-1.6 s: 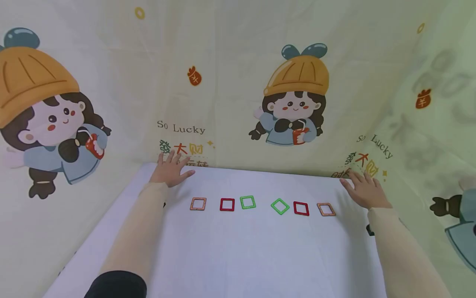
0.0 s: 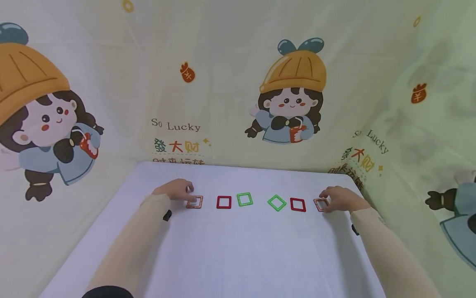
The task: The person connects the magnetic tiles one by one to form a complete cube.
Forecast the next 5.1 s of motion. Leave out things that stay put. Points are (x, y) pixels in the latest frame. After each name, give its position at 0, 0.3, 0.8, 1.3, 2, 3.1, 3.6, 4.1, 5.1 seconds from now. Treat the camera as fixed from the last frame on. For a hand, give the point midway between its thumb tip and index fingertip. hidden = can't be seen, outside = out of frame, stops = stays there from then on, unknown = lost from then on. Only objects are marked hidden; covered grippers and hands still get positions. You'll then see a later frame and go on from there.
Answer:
orange square magnetic tile: (195, 202) (195, 203) (195, 207) (197, 211) (203, 223) (239, 238) (249, 241) stops
left hand: (192, 199) (194, 206) (190, 210) (191, 217) (197, 227) (235, 242) (245, 246) stops

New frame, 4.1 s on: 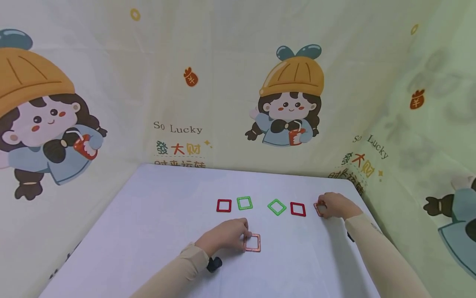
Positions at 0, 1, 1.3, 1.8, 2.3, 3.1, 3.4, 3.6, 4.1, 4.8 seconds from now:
orange and blue square magnetic tile: (321, 209) (324, 205) (320, 207) (313, 215) (291, 223) (268, 234) (266, 234) stops
right hand: (323, 214) (324, 207) (322, 210) (315, 217) (293, 227) (269, 238) (266, 238) stops

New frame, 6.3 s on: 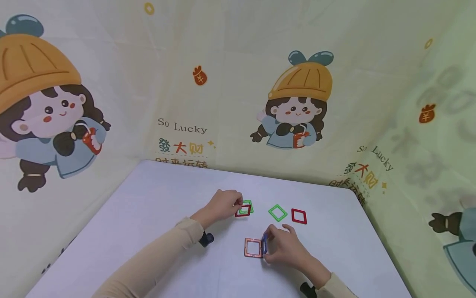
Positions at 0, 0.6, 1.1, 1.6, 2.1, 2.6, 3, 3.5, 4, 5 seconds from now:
red square magnetic tile: (243, 210) (251, 221) (253, 223) (254, 224) (254, 225) (255, 227) (255, 232) stops
left hand: (240, 209) (249, 221) (250, 222) (251, 224) (251, 225) (252, 227) (252, 230) stops
right hand: (263, 250) (263, 250) (263, 250) (262, 249) (263, 249) (263, 249) (263, 249) (263, 250) (264, 249) (261, 240)

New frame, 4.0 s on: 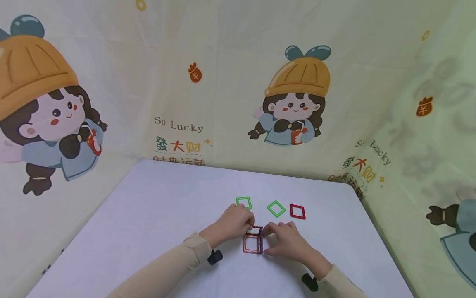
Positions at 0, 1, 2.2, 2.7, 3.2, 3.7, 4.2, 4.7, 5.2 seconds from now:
orange square magnetic tile: (252, 243) (251, 244) (253, 243) (253, 241) (255, 236) stops
red square magnetic tile: (254, 231) (254, 231) (255, 231) (259, 230) (265, 230) stops
left hand: (252, 230) (251, 231) (253, 221) (246, 211) (242, 213) (243, 210) (243, 205) (244, 198) (248, 199)

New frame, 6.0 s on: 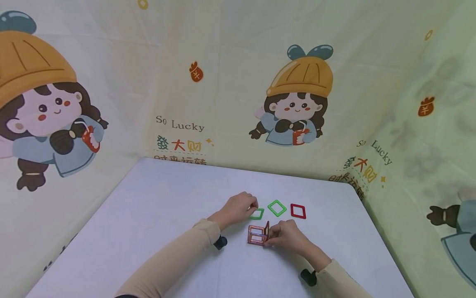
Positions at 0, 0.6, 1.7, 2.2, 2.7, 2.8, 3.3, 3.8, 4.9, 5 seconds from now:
orange and blue square magnetic tile: (257, 240) (257, 239) (257, 240) (257, 239) (256, 235) (257, 235) (254, 232) (252, 228) stops
green square magnetic tile: (256, 214) (259, 220) (260, 223) (260, 224) (268, 224) stops
green square magnetic tile: (277, 208) (277, 208) (277, 208) (277, 208) (277, 208) (277, 208) (277, 209) (257, 209) stops
left hand: (256, 211) (260, 219) (259, 221) (260, 219) (261, 210) (264, 209) (265, 212) (251, 208) (254, 205) (255, 206)
right hand: (266, 247) (266, 247) (269, 225) (268, 229) (274, 232) (274, 233) (273, 237) (270, 240) stops

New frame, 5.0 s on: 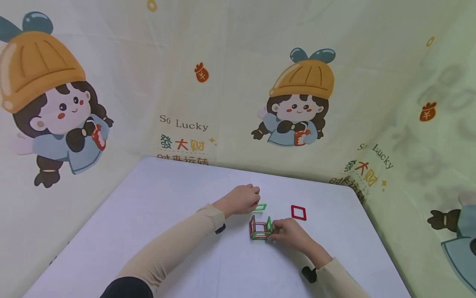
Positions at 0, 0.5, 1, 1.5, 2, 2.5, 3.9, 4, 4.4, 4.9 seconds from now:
green square magnetic tile: (260, 208) (260, 209) (261, 210) (261, 213) (262, 215) stops
left hand: (256, 205) (257, 206) (257, 208) (257, 209) (258, 211) (261, 220) (255, 231) stops
right hand: (270, 241) (270, 239) (270, 239) (270, 238) (270, 238) (268, 238) (297, 208) (299, 208) (300, 208) (296, 209)

